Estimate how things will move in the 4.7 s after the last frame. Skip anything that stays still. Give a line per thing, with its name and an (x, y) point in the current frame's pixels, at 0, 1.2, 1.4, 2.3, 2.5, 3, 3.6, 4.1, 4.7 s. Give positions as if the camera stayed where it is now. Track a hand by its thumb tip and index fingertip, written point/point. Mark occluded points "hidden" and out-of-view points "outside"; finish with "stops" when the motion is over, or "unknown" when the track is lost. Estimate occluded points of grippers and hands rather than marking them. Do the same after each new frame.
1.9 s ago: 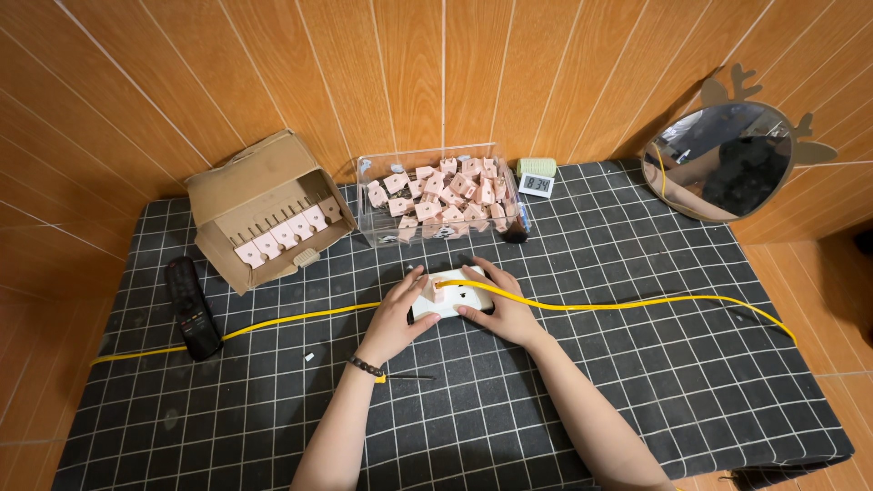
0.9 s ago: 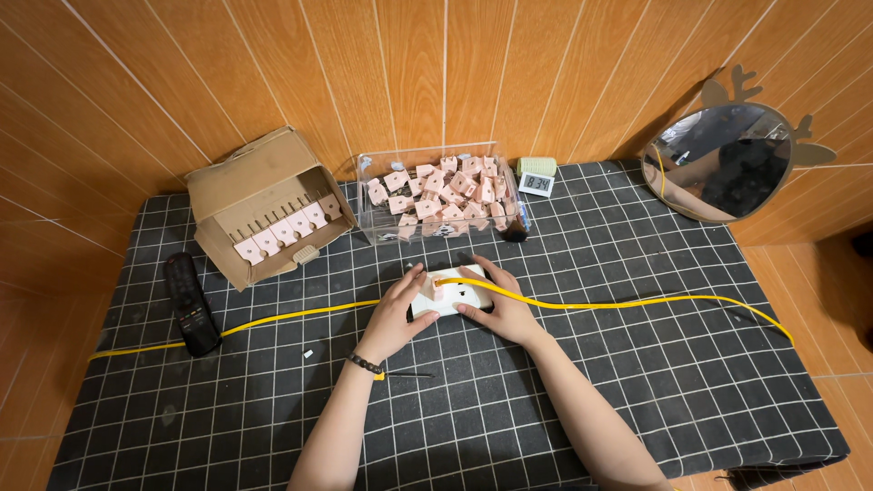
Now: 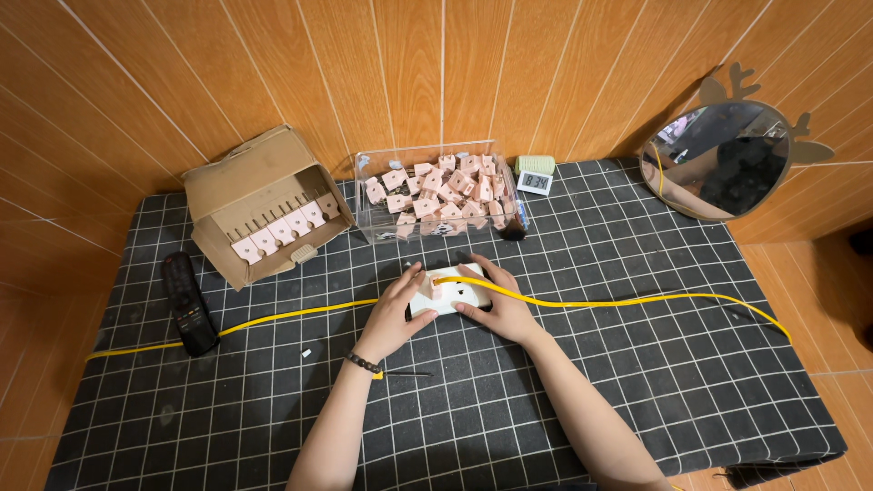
left hand: (437, 315)/(423, 273) (437, 314)/(424, 274) (436, 313)/(413, 258) (436, 314)/(425, 274) (436, 313)/(416, 259) (435, 314)/(416, 260) (437, 314)/(425, 274) (437, 314)/(424, 268) (437, 314)/(426, 275)
right hand: (455, 308)/(461, 263) (454, 307)/(460, 262) (455, 305)/(478, 244) (454, 307)/(461, 260) (455, 305)/(481, 243) (456, 306)/(474, 246) (453, 307)/(468, 249) (454, 307)/(473, 246) (452, 307)/(463, 254)

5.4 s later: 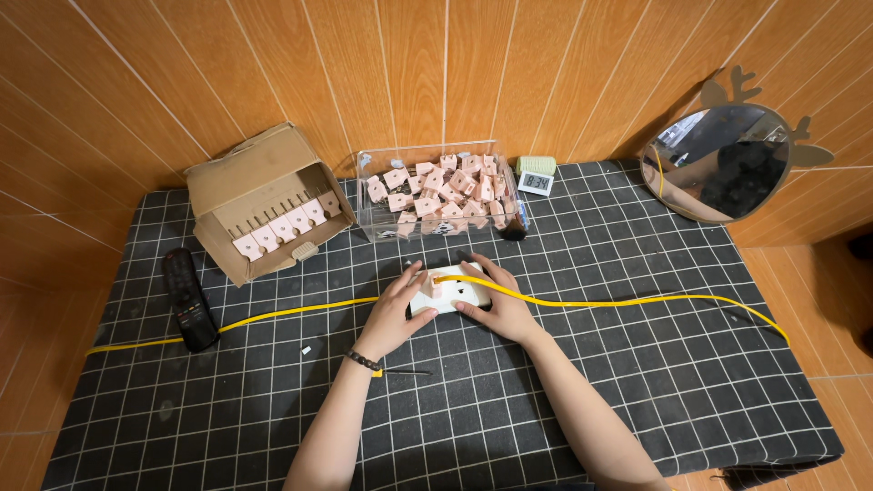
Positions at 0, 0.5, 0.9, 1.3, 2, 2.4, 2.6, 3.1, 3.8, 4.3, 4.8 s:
pink plug with yellow cable: (434, 285) (434, 285) (434, 285) (434, 285) (434, 285) (434, 285) (434, 285) (434, 285) (434, 285) (440, 274) (462, 278)
left hand: (437, 313)/(426, 274) (436, 314)/(427, 274) (436, 312)/(419, 261) (436, 313)/(426, 274) (436, 312)/(418, 260) (437, 312)/(427, 274) (436, 312)/(416, 258) (435, 312)/(413, 256) (437, 313)/(425, 273) stops
right hand: (453, 307)/(462, 259) (454, 307)/(463, 259) (455, 305)/(476, 246) (453, 306)/(462, 260) (454, 305)/(472, 246) (454, 306)/(463, 258) (455, 306)/(479, 244) (455, 305)/(478, 244) (441, 309)/(447, 266) (429, 279)/(430, 271) (450, 288)/(453, 272)

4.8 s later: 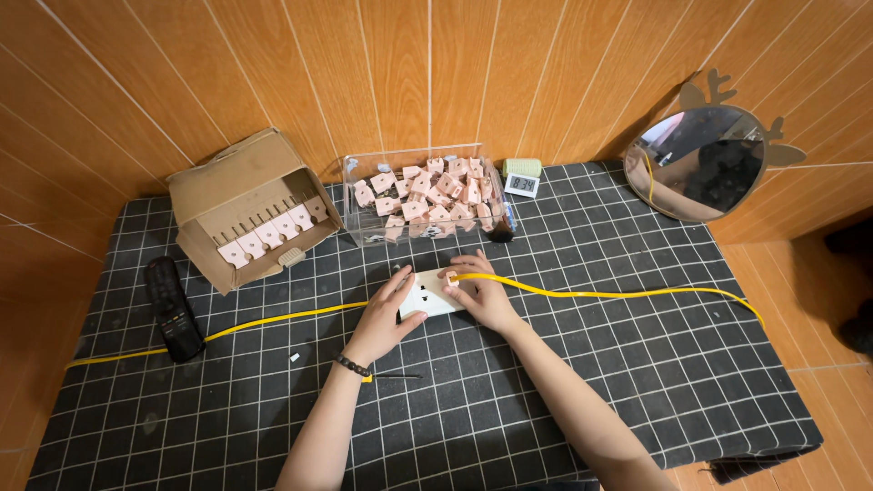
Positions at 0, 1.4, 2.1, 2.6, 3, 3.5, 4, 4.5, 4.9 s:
left hand: (426, 315)/(414, 276) (425, 315)/(406, 263) (426, 315)/(413, 273) (425, 315)/(403, 261) (426, 315)/(409, 267) (426, 315)/(415, 276) (426, 314)/(416, 275) (426, 315)/(416, 276) (425, 314)/(404, 262)
right hand: (439, 291)/(442, 275) (443, 312)/(461, 246) (442, 311)/(448, 261) (442, 310)/(461, 246) (441, 311)/(448, 261) (441, 311)/(447, 263) (441, 311)/(447, 261) (441, 310)/(448, 261) (442, 311)/(460, 246)

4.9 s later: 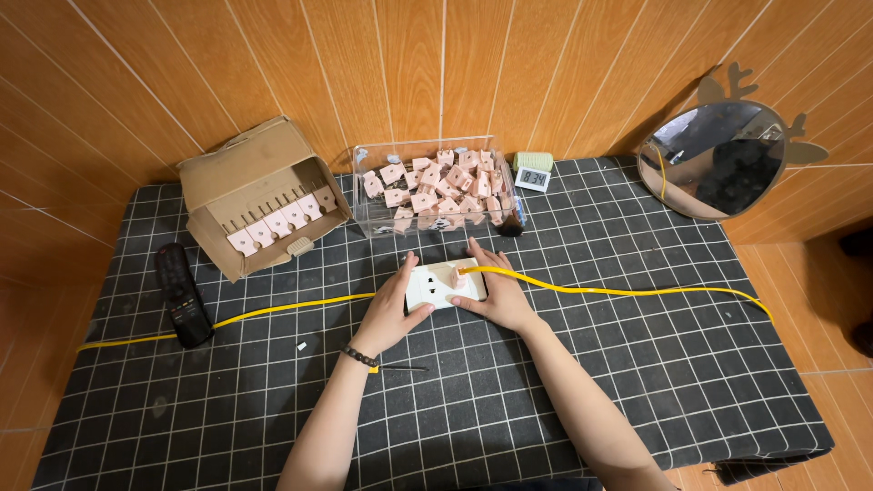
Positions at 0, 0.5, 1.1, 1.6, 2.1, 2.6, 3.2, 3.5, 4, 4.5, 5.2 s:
left hand: (433, 307)/(413, 254) (433, 307)/(421, 260) (434, 308)/(424, 265) (433, 308)/(425, 269) (434, 308)/(424, 267) (433, 308)/(407, 252) (433, 307)/(410, 254) (433, 308)/(425, 268) stops
right hand: (450, 304)/(469, 240) (448, 303)/(457, 253) (448, 304)/(455, 255) (448, 303)/(456, 256) (449, 304)/(457, 254) (449, 304)/(475, 236) (449, 303)/(474, 237) (448, 304)/(455, 255) stops

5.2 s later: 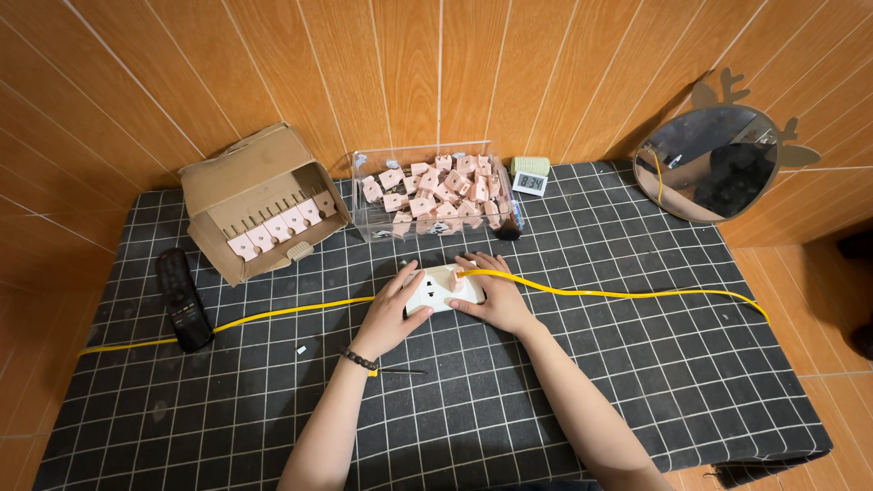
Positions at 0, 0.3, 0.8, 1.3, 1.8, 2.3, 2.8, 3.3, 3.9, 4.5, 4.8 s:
left hand: (432, 311)/(424, 271) (433, 310)/(417, 260) (431, 310)/(407, 256) (431, 310)/(412, 258) (431, 310)/(418, 263) (432, 311)/(423, 272) (432, 311)/(422, 271) (432, 310)/(423, 271) (432, 310)/(424, 272) (432, 309)/(423, 271) (431, 310)/(413, 259)
right hand: (447, 307)/(455, 257) (448, 306)/(466, 245) (447, 306)/(465, 244) (448, 307)/(464, 247) (447, 307)/(460, 249) (447, 306)/(455, 256) (447, 306)/(455, 257) (447, 306)/(455, 256) (447, 307)/(455, 257) (446, 306)/(454, 257) (448, 306)/(468, 242)

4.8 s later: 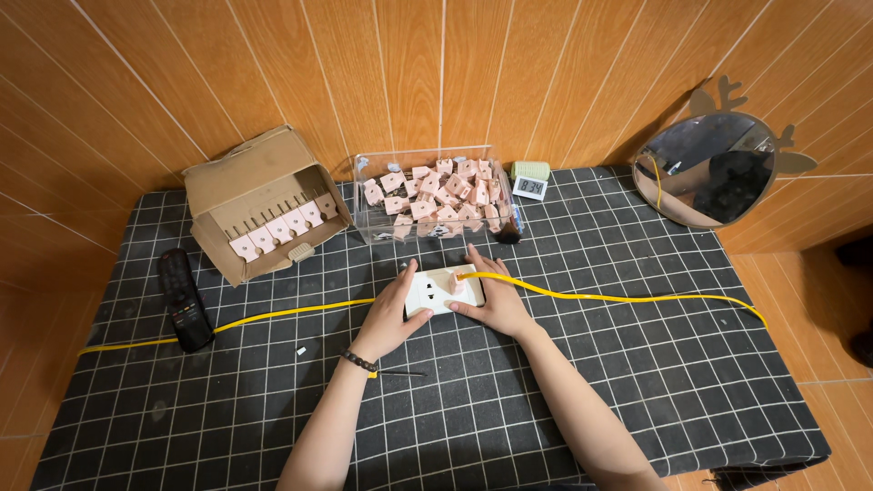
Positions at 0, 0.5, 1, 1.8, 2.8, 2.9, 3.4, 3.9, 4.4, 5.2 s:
white power socket with yellow cord: (443, 291) (443, 290) (444, 292) (414, 268) stops
pink plug with yellow cable: (458, 282) (458, 282) (459, 282) (477, 297) (444, 324) (446, 313) (473, 296) (466, 329) (462, 293) (493, 285)
yellow-handled screwdriver: (381, 374) (381, 374) (381, 374) (381, 374) (381, 374) (381, 374) (371, 371) (399, 307) (427, 291) (439, 296)
left hand: (431, 313)/(414, 262) (431, 312)/(413, 261) (435, 316)/(424, 275) (422, 294)/(415, 263) (444, 321)/(440, 323) (436, 311)/(435, 306) (363, 391)/(373, 363) (384, 311)/(394, 300) (449, 295)/(436, 298) (435, 304)/(441, 291)
right hand: (448, 309)/(468, 246) (448, 309)/(469, 245) (452, 296)/(456, 271) (503, 279)/(479, 263) (429, 342)/(428, 328) (431, 322)/(429, 325) (481, 286)/(451, 287) (471, 334)/(456, 328) (455, 296)/(453, 301) (501, 279)/(480, 270)

